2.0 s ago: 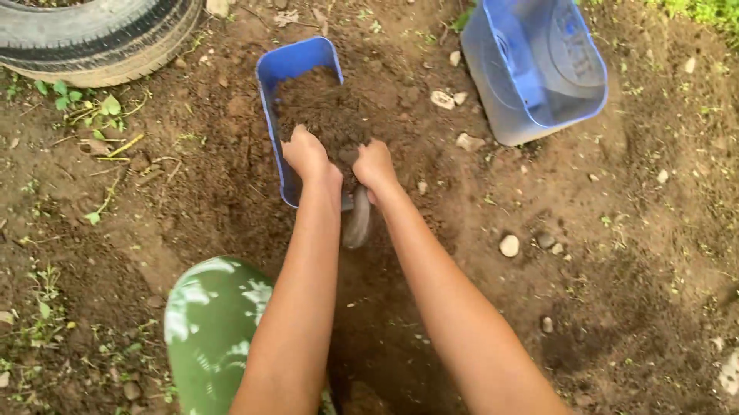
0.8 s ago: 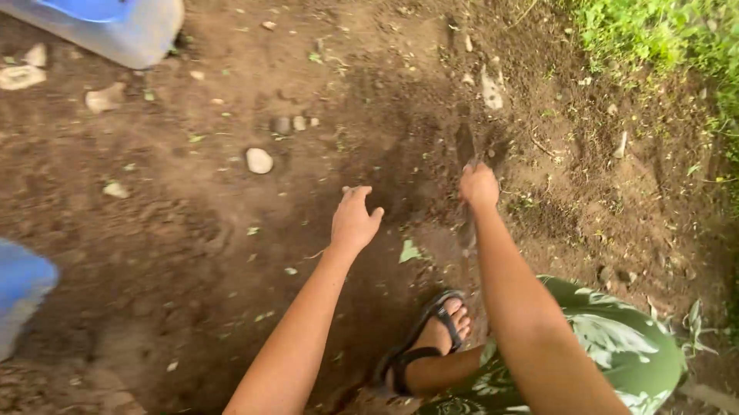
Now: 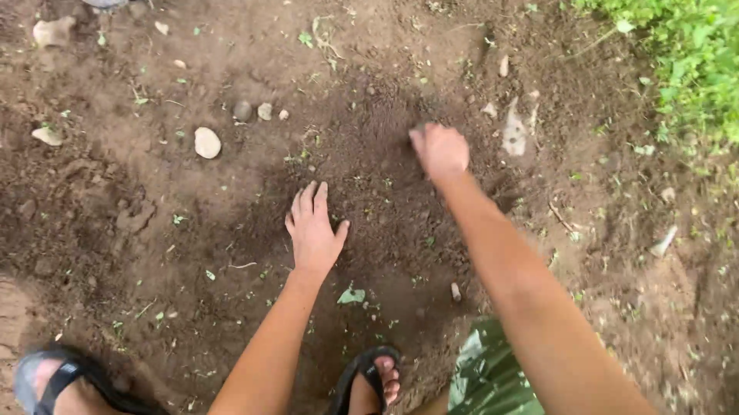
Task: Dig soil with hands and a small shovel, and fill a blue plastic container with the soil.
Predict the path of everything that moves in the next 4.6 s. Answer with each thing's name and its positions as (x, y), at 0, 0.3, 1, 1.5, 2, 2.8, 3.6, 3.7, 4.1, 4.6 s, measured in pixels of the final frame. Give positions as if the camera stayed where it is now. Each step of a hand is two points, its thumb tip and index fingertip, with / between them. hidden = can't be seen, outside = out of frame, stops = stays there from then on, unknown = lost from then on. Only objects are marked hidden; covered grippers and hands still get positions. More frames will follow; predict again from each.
small metal hand shovel: (430, 150) (426, 220) (418, 214) (435, 167) (380, 172) (380, 240) (217, 199) (100, 186) outside outside
left hand: (344, 224)/(322, 183) (339, 229)/(337, 207) (323, 154)/(321, 114) (285, 196)/(277, 176) (300, 186)/(290, 163) (328, 166)/(332, 149) (60, 169)/(91, 148) outside outside outside
right hand: (417, 138)/(433, 149) (409, 214)/(417, 210) (404, 212)/(413, 216) (422, 148)/(433, 159) (359, 169)/(371, 169) (387, 210)/(384, 223) (217, 184)/(196, 179) (93, 173)/(67, 154) outside outside

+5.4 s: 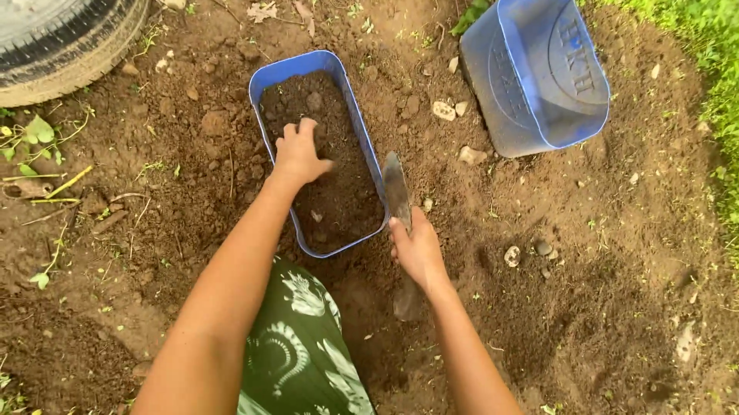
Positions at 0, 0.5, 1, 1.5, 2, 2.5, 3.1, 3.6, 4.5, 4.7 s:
small metal hand shovel: (402, 228) (399, 237) (394, 233) (397, 237) (396, 236) (396, 235) (409, 242) (422, 240) (417, 239) (415, 222)
left hand: (329, 166)/(314, 124) (305, 157)/(297, 125) (341, 204)/(342, 170) (321, 111)/(330, 93) (308, 152)/(322, 123) (366, 124)/(360, 123) (359, 192)/(368, 183) (367, 144)/(367, 142) (314, 159)/(312, 155) (352, 156)/(351, 154)
right hand: (392, 221)/(396, 219) (388, 228)/(392, 226) (385, 229)/(387, 226) (386, 229)/(387, 225) (386, 231)/(391, 226) (387, 229)/(389, 222) (400, 231)/(400, 229) (414, 230)/(415, 231) (409, 227)/(410, 229) (408, 213)/(407, 215)

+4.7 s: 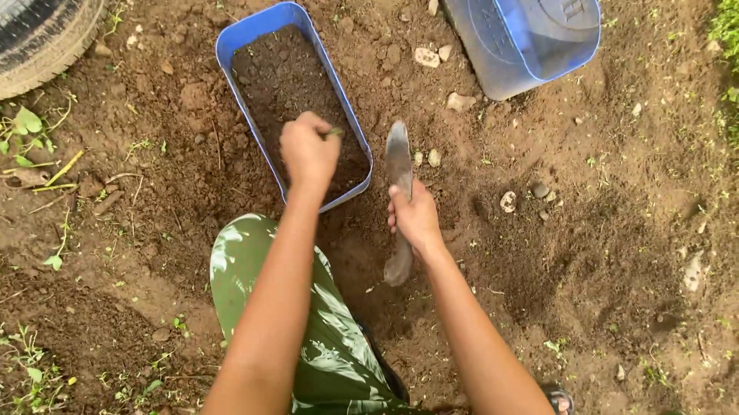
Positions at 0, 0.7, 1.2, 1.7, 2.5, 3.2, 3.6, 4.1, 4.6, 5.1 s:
small metal hand shovel: (400, 198) (433, 236) (495, 356) (493, 337) (543, 290) (608, 272) (592, 265) (587, 214) (560, 227) (569, 267)
small green plant stem: (331, 133) (364, 130) (472, 287) hidden hidden hidden hidden hidden hidden hidden
left hand: (330, 135)/(328, 133) (363, 131)/(365, 124) (469, 293)/(470, 284) (483, 249)/(494, 240) (506, 268)/(484, 234) (509, 278)/(491, 235) (508, 279)/(490, 236) (506, 280)/(489, 239) (508, 240)/(493, 219) (503, 246)/(504, 244)
right hand: (392, 190)/(392, 192) (431, 233)/(444, 223) (512, 330)/(497, 337) (495, 306)/(486, 315) (542, 265)/(536, 283) (594, 260)/(595, 264) (585, 249)/(579, 255) (587, 207)/(589, 208) (558, 226)/(559, 223) (562, 256)/(558, 259)

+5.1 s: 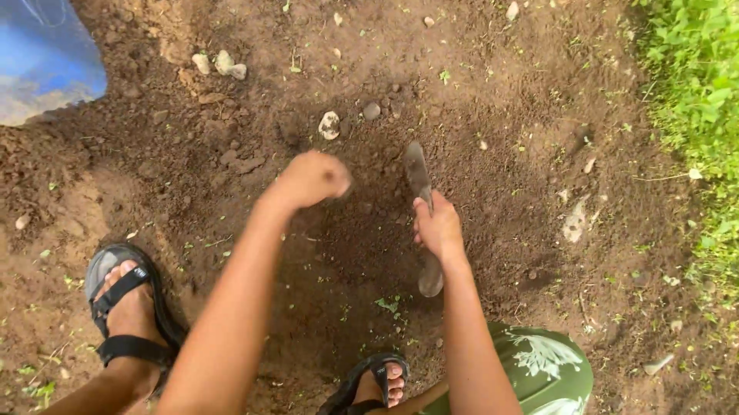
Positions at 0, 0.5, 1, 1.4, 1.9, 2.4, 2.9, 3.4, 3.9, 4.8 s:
small metal hand shovel: (426, 214) (437, 195) (497, 173) (501, 153) (464, 134) (481, 134) (436, 153) (446, 209) (454, 217) (381, 245)
left hand: (343, 186)/(346, 183) (371, 209)/(351, 164) (360, 200)/(355, 185) (384, 202)/(380, 165) (392, 200)/(386, 160) (393, 206)/(384, 164) (388, 202)/(391, 159) (373, 208)/(385, 175) (332, 182)/(336, 158) (363, 193)/(369, 179)
right hand: (418, 200)/(417, 203) (422, 189)/(431, 184) (483, 155)/(487, 170) (498, 135)/(501, 136) (459, 136)/(465, 136) (473, 117)/(480, 121) (432, 143)/(438, 143) (434, 204)/(441, 205) (451, 196)/(453, 203) (375, 228)/(370, 220)

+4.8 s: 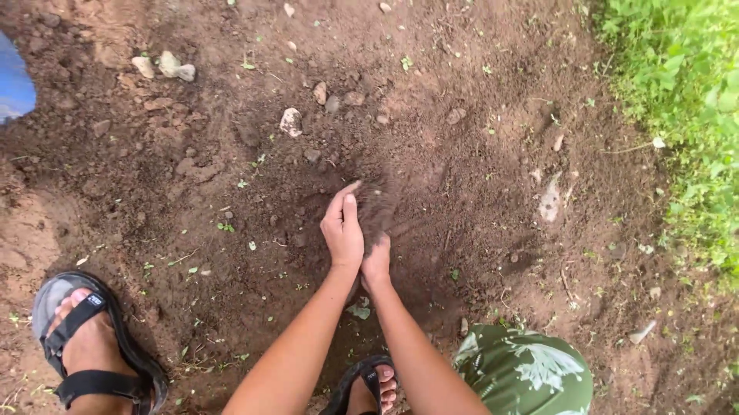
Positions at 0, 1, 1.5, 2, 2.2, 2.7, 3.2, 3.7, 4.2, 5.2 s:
small metal hand shovel: (372, 248) outside outside (98, 121) (232, 174) (457, 184) (434, 194) (431, 202) (386, 241) outside
left hand: (351, 196)/(355, 182) outside outside (14, 68)/outside (76, 91)/(28, 31) (355, 278)/(348, 216) (371, 214)/(358, 172) (374, 204)/(352, 185) (343, 198)/(338, 195) outside
right hand: (365, 232)/(359, 224) outside outside (76, 102)/(89, 112) (228, 161)/(236, 159) (455, 175)/(463, 173) (415, 185)/(428, 189) (421, 183)/(427, 199) (394, 219)/(385, 228) outside

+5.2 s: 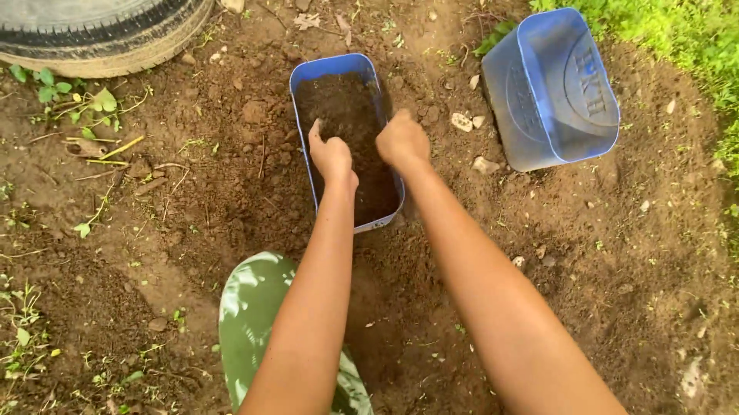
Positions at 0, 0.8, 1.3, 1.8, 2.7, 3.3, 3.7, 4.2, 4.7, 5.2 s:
small metal hand shovel: (390, 141) (412, 209) (412, 199) (414, 202) (420, 200) (423, 204) (420, 199) (421, 198) (417, 200) (410, 198)
left hand: (337, 140)/(318, 124) (370, 154)/(364, 118) (347, 135)/(359, 123) (352, 205)/(355, 201) (386, 206)/(385, 199) (364, 111)/(365, 98) (385, 197)/(389, 191) (334, 167)/(338, 160) (354, 131)/(357, 131) (357, 193)/(355, 165)
right hand: (394, 128)/(402, 121) (408, 198)/(408, 198) (407, 187)/(407, 188) (409, 187)/(412, 189) (414, 188)/(416, 188) (418, 190)/(419, 190) (414, 187)/(416, 186) (416, 189)/(422, 186) (412, 195)/(421, 190) (405, 193)/(414, 181)

